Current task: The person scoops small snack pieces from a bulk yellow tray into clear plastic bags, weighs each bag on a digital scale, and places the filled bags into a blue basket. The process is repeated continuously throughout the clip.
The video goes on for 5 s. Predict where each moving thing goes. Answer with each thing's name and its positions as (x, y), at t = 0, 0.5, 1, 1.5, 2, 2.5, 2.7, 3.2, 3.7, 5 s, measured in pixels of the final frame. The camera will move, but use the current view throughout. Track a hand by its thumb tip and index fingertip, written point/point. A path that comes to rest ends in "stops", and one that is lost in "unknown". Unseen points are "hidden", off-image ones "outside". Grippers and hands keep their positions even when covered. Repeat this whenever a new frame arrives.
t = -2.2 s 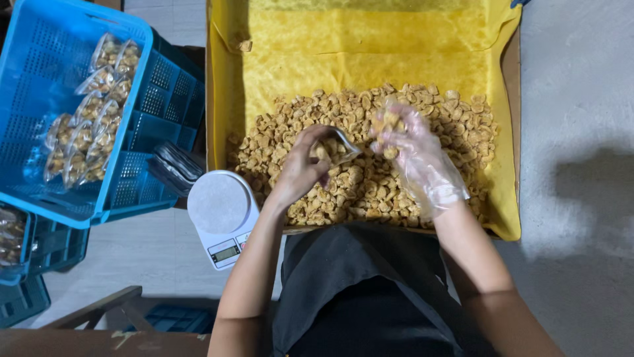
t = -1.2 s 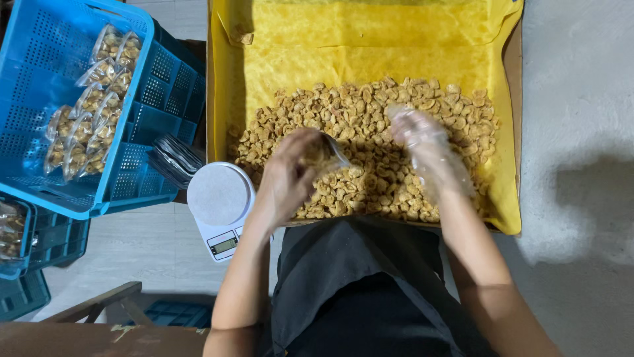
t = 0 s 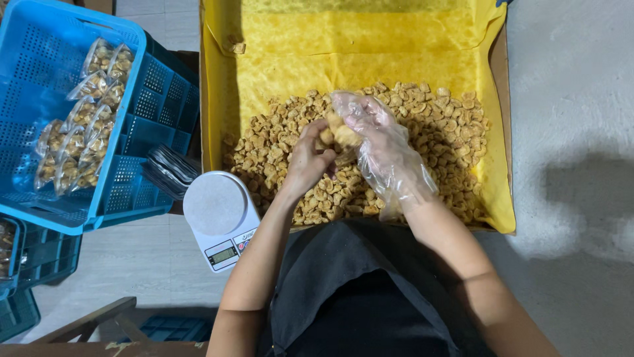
clear plastic snack pouch: (337, 142) (324, 143) (309, 146) (300, 150) (306, 155) (317, 150) (320, 150) (305, 158) (233, 176) (177, 197)
left hand: (330, 157)/(330, 128) (316, 153)/(316, 123) (301, 158)/(304, 131) (285, 165)/(290, 131) (292, 173)/(296, 142) (305, 169)/(315, 134) (313, 166)/(324, 136) (296, 167)/(298, 135) (212, 196)/(209, 164) (132, 191)/(121, 198)
right hand: (345, 112)/(337, 98) (414, 104)/(414, 88) (393, 138)/(393, 123) (375, 163)/(373, 154) (350, 171)/(333, 152) (363, 140)/(354, 130) (336, 157)/(326, 131) (396, 128)/(390, 115) (358, 161)/(355, 150) (351, 161)/(349, 150)

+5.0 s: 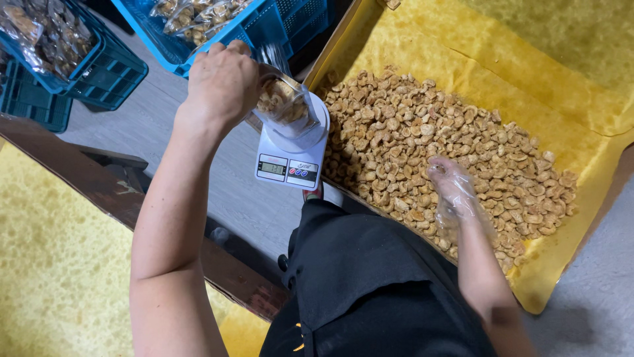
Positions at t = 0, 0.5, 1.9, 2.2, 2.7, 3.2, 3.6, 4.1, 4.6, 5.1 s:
clear plastic snack pouch: (284, 104) (282, 105) (418, 86) (456, 187) (442, 198) (437, 190) (440, 195) (431, 189) (413, 188) (414, 181)
left hand: (257, 73)/(242, 74) (277, 91)/(261, 84) (407, 30)/(389, 36) (450, 130)/(424, 129) (427, 157)/(444, 149) (434, 153)/(428, 152) (427, 135)/(431, 132) (456, 134)/(447, 132) (436, 128)/(433, 121) (380, 124)/(375, 120)
right hand: (428, 173)/(430, 162) (431, 174)/(434, 163) (486, 183)/(446, 133) (542, 173)/(510, 126) (467, 151)/(464, 120) (484, 150)/(461, 124) (469, 145)/(464, 130) (493, 159)/(491, 139) (455, 139)/(452, 147) (454, 139)/(454, 144)

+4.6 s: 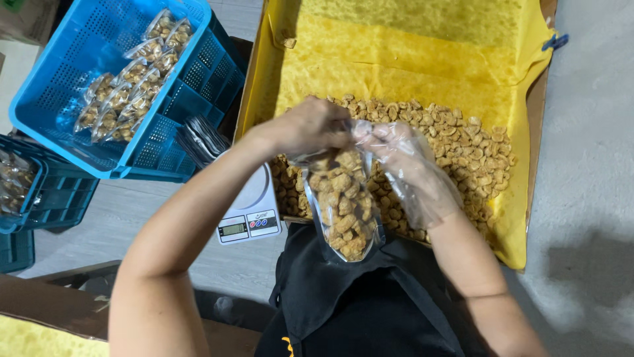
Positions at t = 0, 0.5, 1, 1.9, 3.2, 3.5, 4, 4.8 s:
clear plastic snack pouch: (343, 198) (346, 191) (327, 195) (92, 25) (103, 64) stops
clear plastic snack pouch: hidden hidden hidden hidden hidden (208, 156) (234, 127) (363, 156)
left hand: (349, 136)/(347, 130) (306, 149)/(302, 146) (301, 154)/(298, 134) (65, 21)/(64, 14) (218, 159)/(212, 157) (209, 160)/(209, 165) (263, 132)/(252, 110) (371, 158)/(364, 171)
right hand: (366, 140)/(369, 148) (372, 138)/(375, 142) (335, 141)/(333, 141) (300, 139)/(304, 138) (296, 146)/(303, 145) (327, 157)/(328, 155) (363, 132)/(363, 123) (394, 115)/(408, 84)

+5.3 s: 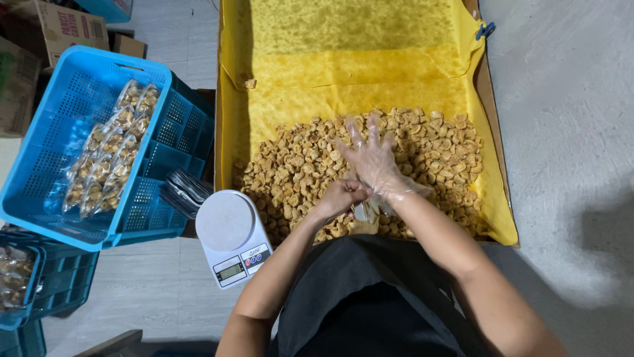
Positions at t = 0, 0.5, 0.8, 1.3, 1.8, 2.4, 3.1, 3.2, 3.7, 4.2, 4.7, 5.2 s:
clear plastic snack pouch: (364, 210) (305, 130) (341, 165) (351, 130) (339, 142) (329, 149) (321, 156) (322, 157) (326, 156) (352, 150) (346, 142) (329, 155)
left hand: (370, 193)/(370, 201) (288, 152)/(292, 136) (342, 177)/(337, 178) (332, 162)/(339, 157) (332, 171)/(328, 141) (290, 156)/(272, 135) (287, 150)/(289, 153) (290, 154)/(289, 157) (280, 150)/(286, 157) (303, 146)/(299, 139) (320, 155)/(344, 136) (306, 170)/(325, 135)
right hand: (362, 169)/(341, 138) (344, 158)/(343, 147) (341, 170)/(340, 172) (343, 161)/(338, 163) (348, 148)/(346, 155) (361, 160)/(346, 157) (360, 164)/(356, 165) (358, 168)/(353, 173) (384, 151)/(392, 135) (368, 159)/(365, 158) (367, 158)/(369, 133) (408, 169)/(432, 139)

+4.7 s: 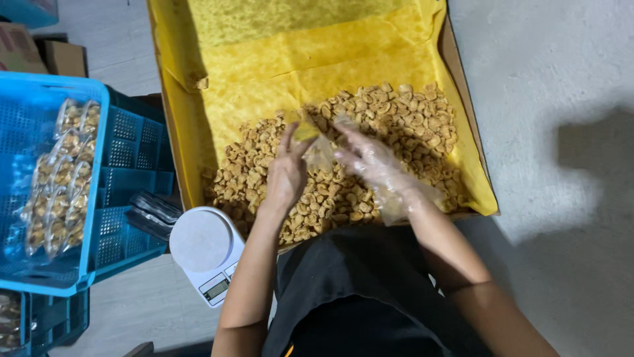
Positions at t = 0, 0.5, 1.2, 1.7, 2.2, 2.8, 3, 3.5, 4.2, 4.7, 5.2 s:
clear plastic snack pouch: (315, 142) (298, 158) (303, 161) (345, 158) (321, 160) (315, 162) (315, 161) (316, 164) (335, 158) (282, 176) (288, 172)
left hand: (289, 159)/(312, 136) (276, 178)/(290, 138) (291, 177)/(297, 138) (356, 168)/(337, 138) (311, 173)/(308, 142) (303, 171)/(300, 146) (305, 171)/(302, 145) (309, 182)/(304, 142) (326, 169)/(329, 147) (272, 186)/(273, 149) (278, 191)/(278, 157)
right hand: (338, 158)/(338, 129) (387, 157)/(410, 121) (375, 149)/(374, 136) (366, 128)/(366, 114) (404, 146)/(422, 139) (406, 179)/(438, 166) (400, 172)/(428, 157) (395, 133)/(381, 120) (356, 130)/(344, 97) (383, 152)/(384, 143) (362, 171)/(361, 143)

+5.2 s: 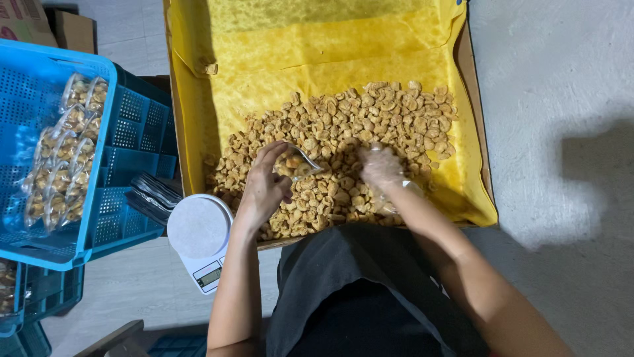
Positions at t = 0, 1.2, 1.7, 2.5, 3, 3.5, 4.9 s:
clear plastic snack pouch: (296, 164) (330, 143) (321, 150) (305, 154) (294, 157) (320, 165) (291, 174)
left hand: (285, 183)/(286, 147) (325, 161)/(320, 125) (315, 155)/(310, 124) (296, 176)/(299, 143) (286, 176)/(283, 142) (308, 184)/(310, 145) (285, 186)/(283, 157)
right hand: (368, 166)/(369, 138) (337, 113)/(337, 90) (393, 94)/(388, 73) (390, 75)/(389, 60) (340, 107)/(347, 85) (375, 133)/(369, 117) (358, 144)/(359, 130)

